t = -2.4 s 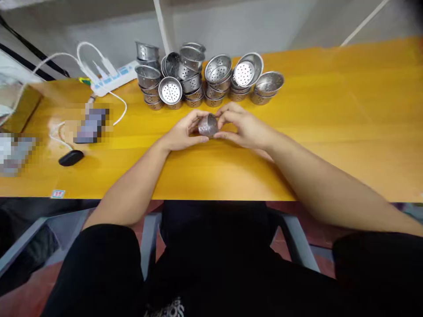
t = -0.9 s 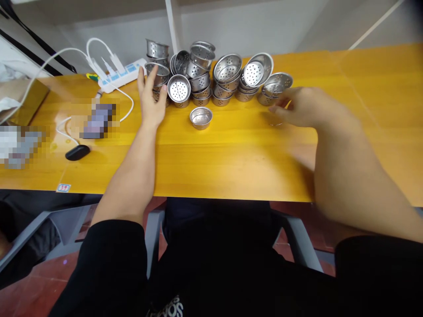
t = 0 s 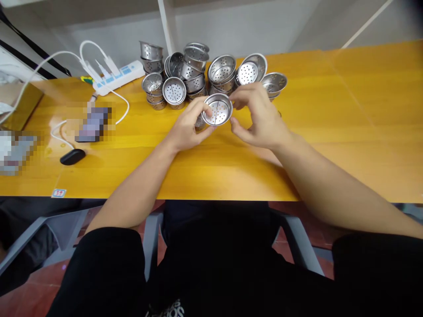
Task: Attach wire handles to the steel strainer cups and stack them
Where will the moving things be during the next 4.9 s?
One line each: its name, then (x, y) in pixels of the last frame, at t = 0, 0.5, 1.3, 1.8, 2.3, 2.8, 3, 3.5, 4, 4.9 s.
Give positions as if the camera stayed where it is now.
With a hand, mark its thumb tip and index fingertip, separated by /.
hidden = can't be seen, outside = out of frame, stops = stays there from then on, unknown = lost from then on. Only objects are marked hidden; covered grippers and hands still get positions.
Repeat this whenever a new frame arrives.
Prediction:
steel strainer cup: (217, 110) (212, 118) (211, 116) (200, 107) (196, 112) stops
steel strainer cup: (153, 84) (153, 84) (153, 84) (153, 84) (153, 84) (152, 84) (151, 83) (160, 70) (211, 119) (210, 120)
left hand: (221, 130)/(216, 112) (220, 133)/(217, 105) (225, 134)/(217, 103) (209, 123)/(196, 94) (203, 129)/(194, 108) (165, 85)/(151, 91) (164, 87)/(152, 92) (208, 103)/(191, 80) (223, 140)/(218, 105) (223, 140)/(214, 111)
right hand: (220, 129)/(217, 106) (215, 141)/(206, 129) (213, 133)/(212, 120) (231, 128)/(236, 122) (264, 127)/(271, 125) (262, 119)/(271, 120) (259, 118)/(265, 115) (242, 114)/(240, 113) (217, 140)/(203, 132) (217, 133)/(211, 124)

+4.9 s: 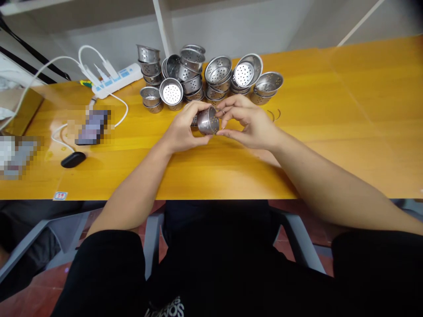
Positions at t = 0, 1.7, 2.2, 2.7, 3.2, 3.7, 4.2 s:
steel strainer cup: (208, 121) (196, 103) stops
steel strainer cup: (151, 96) (151, 96) (149, 95) (189, 102) (210, 121) (211, 123) (200, 105)
left hand: (221, 140)/(212, 112) (177, 96)/(169, 90) (160, 101)/(151, 98) (192, 119)/(185, 84) (209, 141)/(212, 107) (215, 146)/(215, 110) (205, 123)/(189, 83)
right hand: (215, 134)/(209, 124) (257, 121)/(263, 119) (253, 119)/(260, 117) (242, 107)/(234, 105) (213, 147)/(208, 135) (217, 138)/(216, 130) (235, 134)/(240, 127)

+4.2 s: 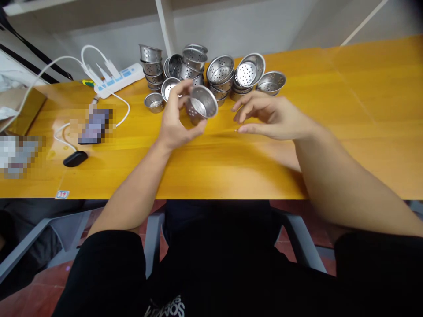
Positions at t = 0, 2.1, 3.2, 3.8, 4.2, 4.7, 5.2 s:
steel strainer cup: (202, 104) (199, 93) (199, 93) (199, 93) (199, 93) (200, 97) (200, 100)
steel strainer cup: (154, 102) (165, 83) (211, 125) (211, 126) (183, 81) (198, 89) (198, 89)
left hand: (207, 122)/(191, 82) (183, 95)/(158, 75) (216, 149)/(215, 117) (209, 151)/(211, 109) (191, 101)/(163, 58) (203, 100)/(188, 69) (206, 112)/(199, 85)
right hand: (236, 134)/(241, 126) (241, 113)/(240, 113) (218, 143)/(222, 135) (235, 127)/(240, 122) (243, 130)/(250, 125) stops

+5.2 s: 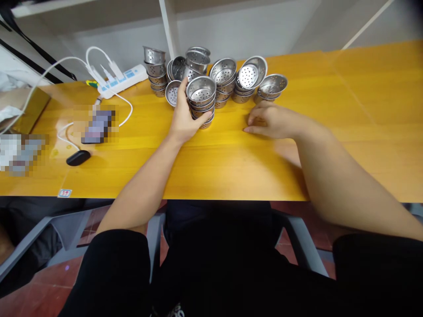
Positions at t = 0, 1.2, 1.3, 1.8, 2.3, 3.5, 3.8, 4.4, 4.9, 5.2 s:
steel strainer cup: (205, 123) (145, 113) stops
steel strainer cup: (204, 114) (141, 107) stops
steel strainer cup: (203, 107) (137, 100) stops
steel strainer cup: (202, 101) (133, 94) stops
steel strainer cup: (201, 91) (124, 85) stops
steel strainer cup: (172, 92) (172, 92) (172, 92) (178, 94) (173, 90) (211, 131) (212, 131) (211, 132) (203, 125) (204, 125)
left hand: (208, 113)/(201, 86) (192, 134)/(181, 89) (189, 113)/(174, 66) (188, 107)/(169, 83) (184, 100)/(167, 78) (213, 148)/(217, 124) (208, 146)/(218, 123) (204, 146)/(215, 126) (198, 135)/(198, 116) (188, 108)/(173, 86)
right hand: (245, 130)/(249, 128) (259, 122)/(267, 122) (262, 121)/(273, 123) (257, 119)/(265, 120) (256, 119)/(262, 120) (222, 146)/(221, 137) (218, 146)/(222, 137) (222, 148)/(228, 140) unknown

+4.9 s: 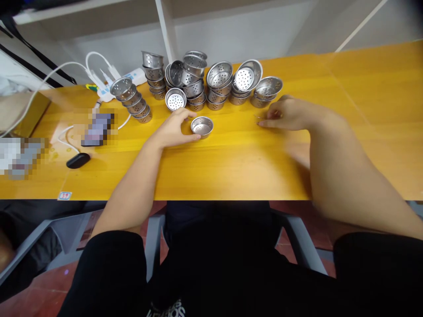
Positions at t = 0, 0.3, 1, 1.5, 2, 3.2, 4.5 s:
steel strainer cup: (175, 100) (175, 100) (171, 94) (212, 119) (213, 120) (204, 121) (204, 118)
left hand: (197, 137)/(197, 118) (186, 111)/(172, 89) (187, 103)/(169, 81) (220, 135)/(218, 104) (223, 137)/(221, 108) (208, 135)/(203, 108) (197, 119)/(187, 96)

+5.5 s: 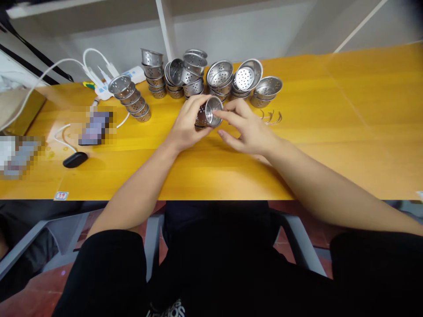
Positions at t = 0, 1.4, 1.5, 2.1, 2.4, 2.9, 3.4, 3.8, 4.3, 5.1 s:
steel strainer cup: (210, 113) (213, 114) (212, 112) (200, 104) (202, 109) (201, 108) (203, 108) (204, 106) (204, 108) hidden
steel strainer cup: (268, 87) (268, 87) (268, 87) (268, 87) (268, 87) (267, 88) (270, 85) (277, 73) (221, 105) (214, 114)
left hand: (217, 129)/(213, 99) (216, 131)/(215, 100) (217, 131)/(214, 99) (205, 119)/(194, 98) (208, 122)/(197, 103) (210, 125)/(197, 97) (209, 126)/(200, 103) (209, 127)/(200, 102) (219, 136)/(209, 94) (214, 130)/(219, 97)
right hand: (214, 137)/(205, 113) (228, 137)/(229, 123) (225, 138)/(226, 126) (238, 128)/(246, 123) (245, 128)/(250, 123) (263, 104)/(265, 92) (261, 94)/(270, 93) (266, 85)/(279, 85) (223, 129)/(222, 124) (217, 135)/(219, 123)

